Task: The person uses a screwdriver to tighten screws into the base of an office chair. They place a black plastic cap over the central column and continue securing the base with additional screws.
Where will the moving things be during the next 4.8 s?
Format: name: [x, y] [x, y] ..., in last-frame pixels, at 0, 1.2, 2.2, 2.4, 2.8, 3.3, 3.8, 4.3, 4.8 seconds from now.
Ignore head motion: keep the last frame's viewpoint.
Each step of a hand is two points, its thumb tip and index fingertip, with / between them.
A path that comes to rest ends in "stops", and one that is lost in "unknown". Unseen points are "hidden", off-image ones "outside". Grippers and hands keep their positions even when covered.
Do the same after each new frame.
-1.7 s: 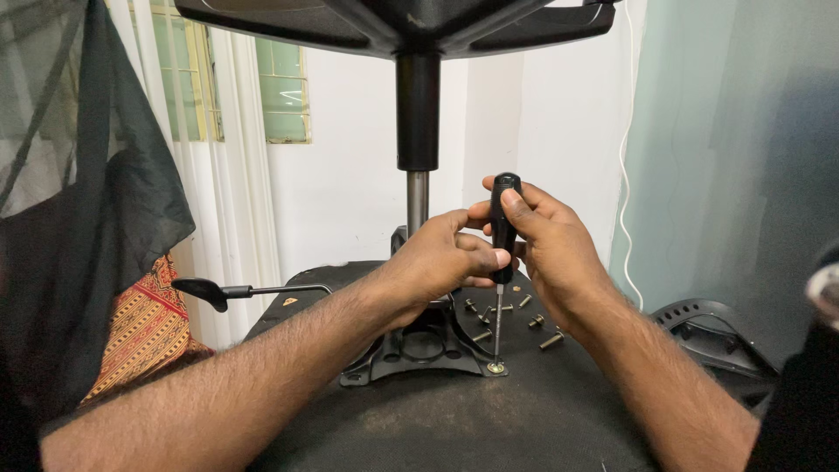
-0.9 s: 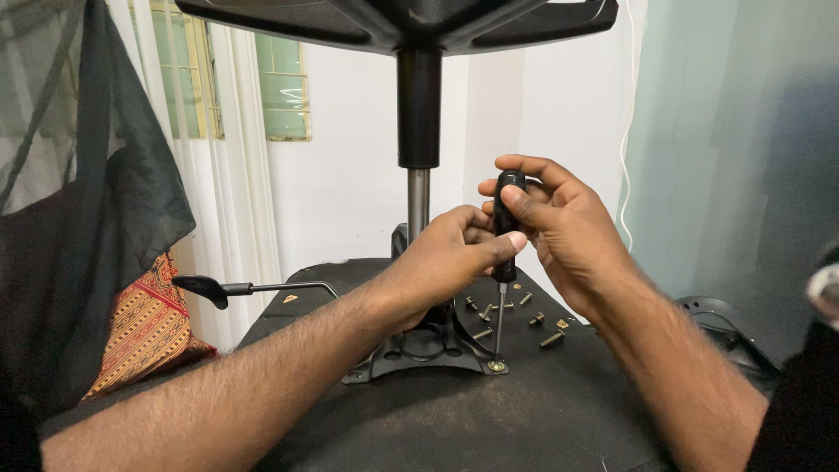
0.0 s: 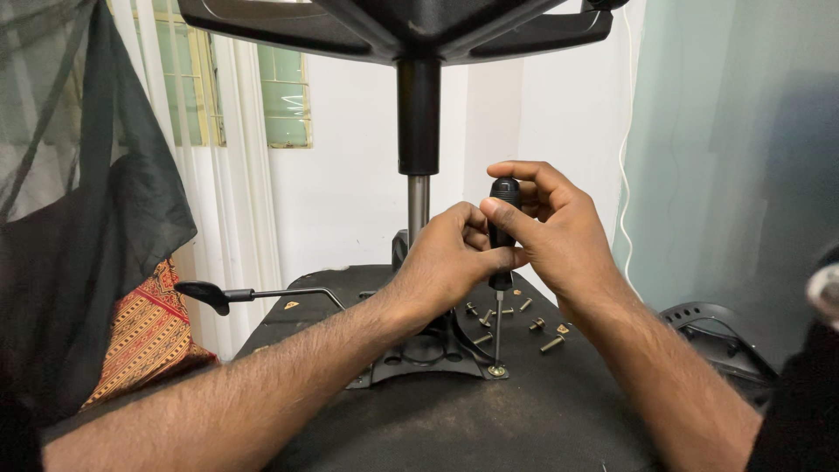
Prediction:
left hand: [518, 252]/[490, 243] [520, 251]/[489, 240] [510, 235]/[512, 241] [521, 245]/[492, 242] [522, 236]/[498, 238] [501, 231]/[511, 233] [515, 241]/[487, 233] [505, 222]/[514, 224] [517, 235]/[488, 206]
right hand: [493, 205]/[491, 178] [495, 197]/[489, 180] [515, 188]/[499, 176] [500, 202]/[495, 181] [501, 203]/[495, 175] [520, 190]/[492, 173] [490, 205]/[489, 184] [512, 195]/[493, 176] [502, 187]/[495, 177]

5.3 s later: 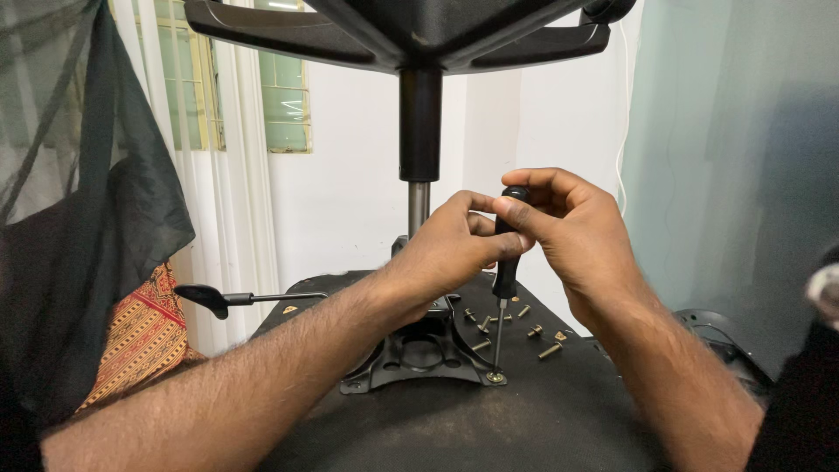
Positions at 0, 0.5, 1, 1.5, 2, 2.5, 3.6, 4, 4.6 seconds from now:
right hand: [509, 203]/[507, 187] [512, 195]/[495, 185] [496, 203]/[498, 188] [514, 198]/[505, 181] [531, 196]/[507, 186] [501, 210]/[506, 193] [514, 198]/[502, 188] [498, 208]/[502, 192] [525, 196]/[506, 184]

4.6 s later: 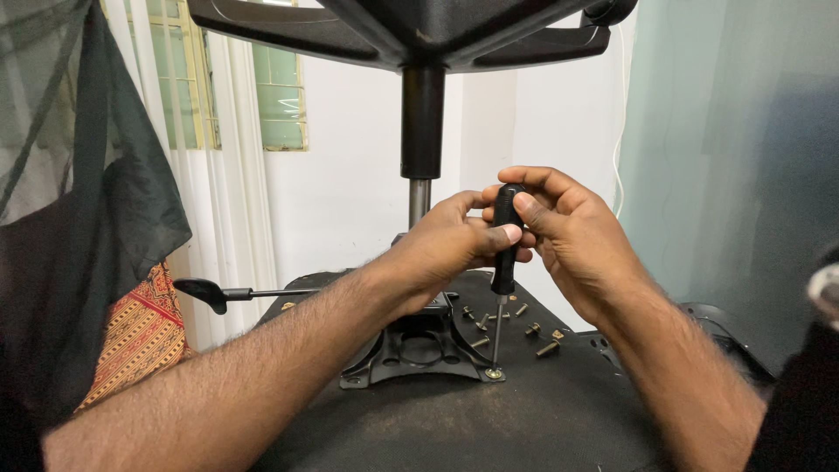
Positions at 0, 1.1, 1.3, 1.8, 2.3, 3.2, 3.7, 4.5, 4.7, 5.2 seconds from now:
left hand: [508, 229]/[498, 203] [521, 236]/[492, 205] [514, 230]/[508, 210] [519, 242]/[490, 210] [515, 246]/[489, 216] [508, 234]/[489, 211] [519, 241]/[492, 211] [509, 229]/[501, 205] [513, 233]/[491, 208] [517, 241]/[489, 209]
right hand: [521, 192]/[502, 181] [509, 201]/[503, 181] [517, 199]/[504, 179] [512, 197]/[494, 181] [489, 215]/[497, 188] [522, 200]/[499, 178] [491, 207]/[496, 184] [517, 197]/[499, 176] [515, 201]/[497, 178] [492, 210]/[494, 187]

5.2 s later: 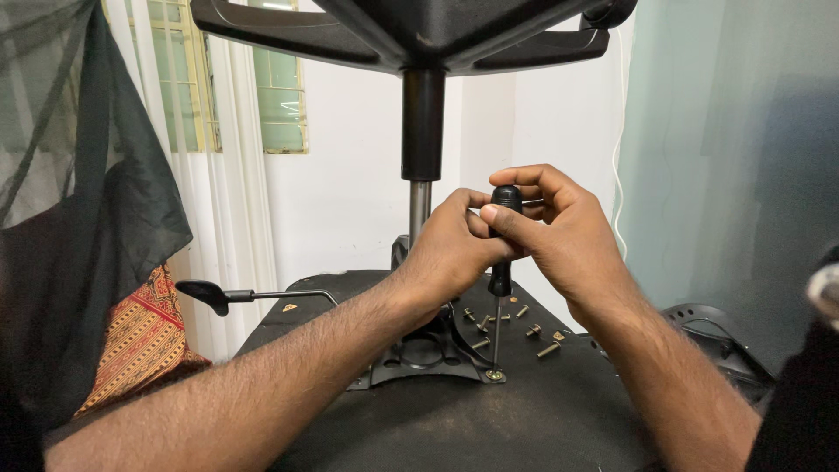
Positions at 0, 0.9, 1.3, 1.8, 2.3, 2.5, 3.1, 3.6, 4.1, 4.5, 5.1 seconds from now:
left hand: [518, 242]/[489, 210] [511, 235]/[495, 210] [518, 241]/[493, 218] [523, 245]/[497, 217] [517, 230]/[509, 219] [514, 236]/[504, 210] [520, 248]/[496, 220] [513, 226]/[501, 210] [514, 236]/[494, 203] [520, 247]/[494, 215] [511, 230]/[512, 217]
right hand: [493, 211]/[495, 188] [526, 199]/[501, 178] [503, 201]/[495, 186] [502, 205]/[499, 188] [519, 201]/[506, 185] [518, 199]/[499, 183] [497, 214]/[496, 192] [514, 201]/[501, 181] [509, 197]/[495, 183] [494, 211]/[493, 189] [519, 199]/[503, 183]

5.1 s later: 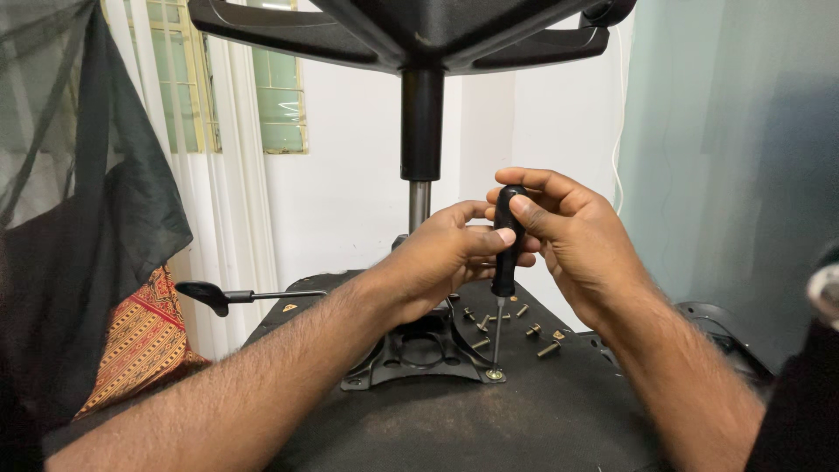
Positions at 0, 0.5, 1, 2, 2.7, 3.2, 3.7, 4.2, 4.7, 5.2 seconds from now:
left hand: [510, 229]/[511, 215] [520, 244]/[497, 221] [524, 245]/[505, 229] [517, 248]/[499, 223] [509, 237]/[507, 213] [519, 249]/[494, 222] [509, 226]/[519, 221] [515, 248]/[500, 216] [523, 247]/[504, 221] [504, 234]/[510, 214]
right hand: [518, 198]/[502, 181] [503, 203]/[495, 187] [501, 209]/[497, 188] [490, 211]/[489, 189] [515, 199]/[500, 186] [492, 209]/[493, 189] [509, 201]/[499, 188] [504, 199]/[495, 187] [497, 204]/[498, 192] [517, 195]/[504, 185]

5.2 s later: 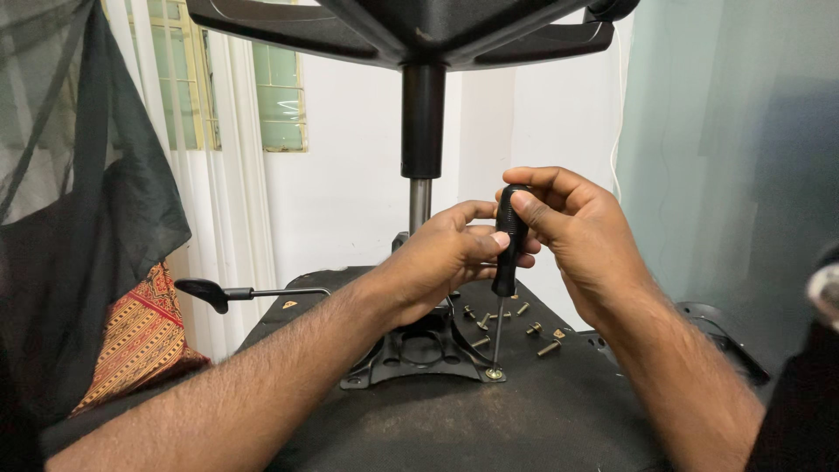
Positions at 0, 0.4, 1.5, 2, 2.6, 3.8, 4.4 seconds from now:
left hand: [505, 233]/[511, 214] [513, 242]/[501, 215] [506, 231]/[514, 206] [515, 242]/[497, 211] [509, 228]/[511, 214] [511, 247]/[502, 218] [522, 251]/[509, 225]
right hand: [518, 194]/[506, 184] [511, 197]/[500, 185] [514, 198]/[499, 186] [500, 207]/[495, 187] [505, 203]/[498, 187] [500, 204]/[497, 189] [500, 204]/[487, 191]

